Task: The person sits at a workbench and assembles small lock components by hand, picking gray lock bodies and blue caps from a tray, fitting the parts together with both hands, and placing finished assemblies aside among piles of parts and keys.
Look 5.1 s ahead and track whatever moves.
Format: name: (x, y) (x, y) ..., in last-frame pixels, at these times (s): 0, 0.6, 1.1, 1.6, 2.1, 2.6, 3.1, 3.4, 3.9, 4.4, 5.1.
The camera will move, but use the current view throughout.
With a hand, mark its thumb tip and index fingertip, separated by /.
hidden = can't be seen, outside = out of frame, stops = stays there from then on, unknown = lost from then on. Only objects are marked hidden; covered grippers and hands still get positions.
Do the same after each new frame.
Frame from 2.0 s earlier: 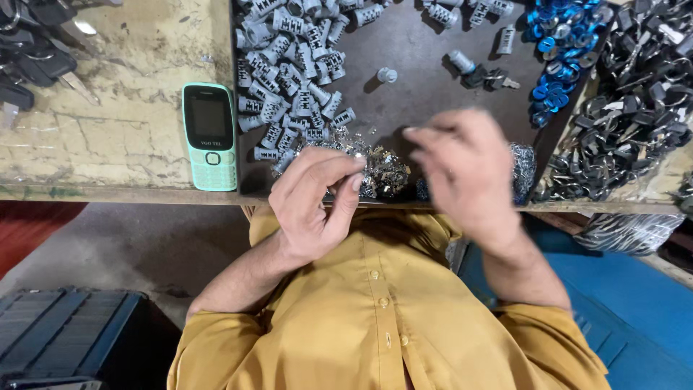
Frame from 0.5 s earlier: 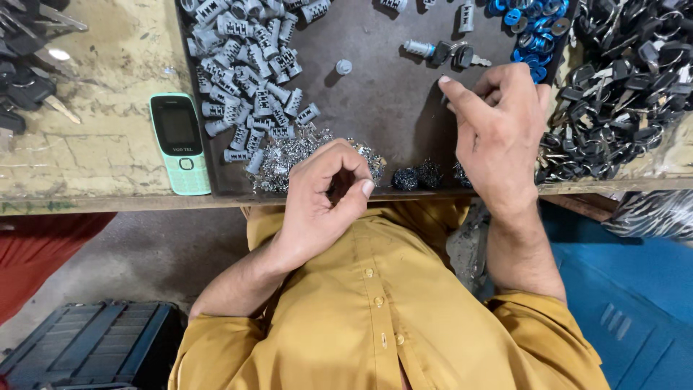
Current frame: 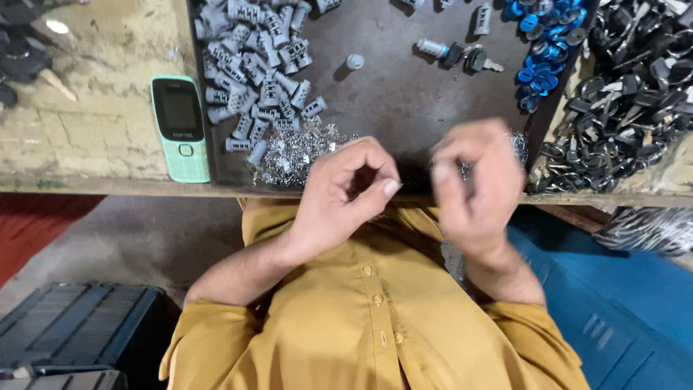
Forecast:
left hand: (392, 184)/(384, 183) (403, 184)/(404, 184) (405, 182)/(400, 183) (401, 178)/(399, 178) (394, 186)/(391, 184) (412, 201)/(406, 202) (410, 200)/(404, 201) (426, 197)/(422, 198) (413, 186)/(413, 187) (411, 186)/(409, 187) (402, 182)/(397, 183)
right hand: (443, 154)/(448, 153) (419, 174)/(430, 176) (418, 182)/(425, 172) (493, 174)/(499, 152) (521, 164)/(528, 160) (494, 177)/(499, 162) (519, 160)/(525, 153) (472, 202)/(475, 198) (419, 188)/(436, 188) (413, 185)/(429, 187) (412, 189)/(428, 175)

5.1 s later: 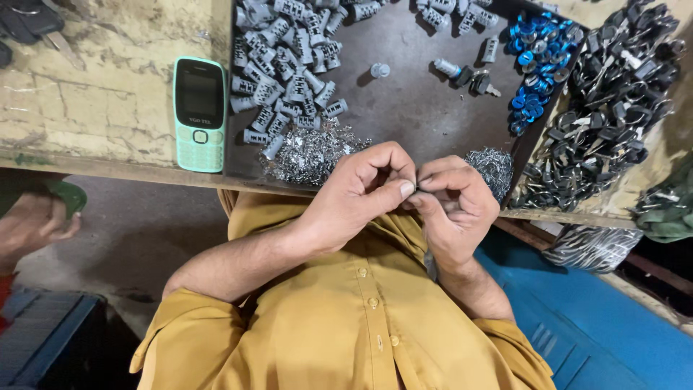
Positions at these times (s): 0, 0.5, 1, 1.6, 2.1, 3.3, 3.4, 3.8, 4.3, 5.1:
gray lock cylinder body: (379, 70) (379, 70) (396, 175) (403, 190) (399, 201) hidden hidden hidden hidden (408, 198)
left hand: (410, 187)/(406, 188) (368, 160)/(362, 163) (381, 174)/(375, 174) (389, 191)/(379, 191) (393, 199)/(374, 196) (383, 182)/(391, 171) (385, 182)/(392, 171) (389, 181)/(395, 171) (390, 182)/(397, 174) (404, 202)/(403, 197)
right hand: (416, 195)/(431, 184) (412, 95)/(429, 53) (394, 176)/(413, 169) (399, 190)/(410, 178) (405, 192)/(415, 190) (544, 94)/(545, 80) (530, 91)/(536, 80) (518, 80)/(524, 66) (524, 71)/(529, 59) (414, 202)/(419, 185)

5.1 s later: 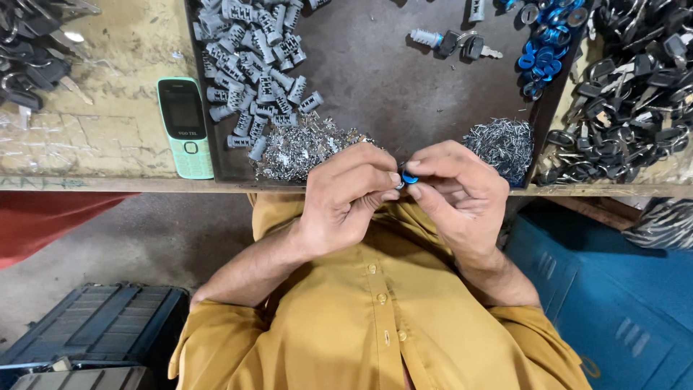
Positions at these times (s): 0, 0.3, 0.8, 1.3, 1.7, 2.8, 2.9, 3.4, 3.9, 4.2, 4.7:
gray lock cylinder body: (398, 184) (390, 176) (376, 162) (370, 154) (376, 173) hidden hidden hidden hidden hidden hidden
blue lock cap: (409, 178) (398, 169) (378, 154) (380, 157) (385, 177) (402, 168) (402, 165) (400, 153) (399, 142) hidden hidden
black-headed keys with attached lock cylinder: (458, 44) (458, 44) (458, 44) (416, 173) (421, 187) (421, 146) (414, 164) (423, 167) (421, 163) (411, 154) (400, 145)
left hand: (398, 189)/(392, 184) (390, 190)/(386, 143) (377, 155)/(381, 146) (379, 164)/(382, 146) (389, 180)/(392, 161) (398, 174)/(401, 151) (396, 169)/(404, 152) (390, 151)/(403, 152) (393, 146)/(401, 134) (395, 163)/(399, 149) (398, 182)/(378, 113)
right hand: (415, 188)/(416, 169) (390, 213)/(401, 176) (487, 71)/(508, 32) (434, 173)/(451, 152) (427, 183)/(431, 174) (419, 158)/(418, 117) (408, 161)/(404, 120) (389, 169)/(405, 148) (400, 169)/(422, 132) (417, 152)/(406, 111) (398, 149)/(389, 132)

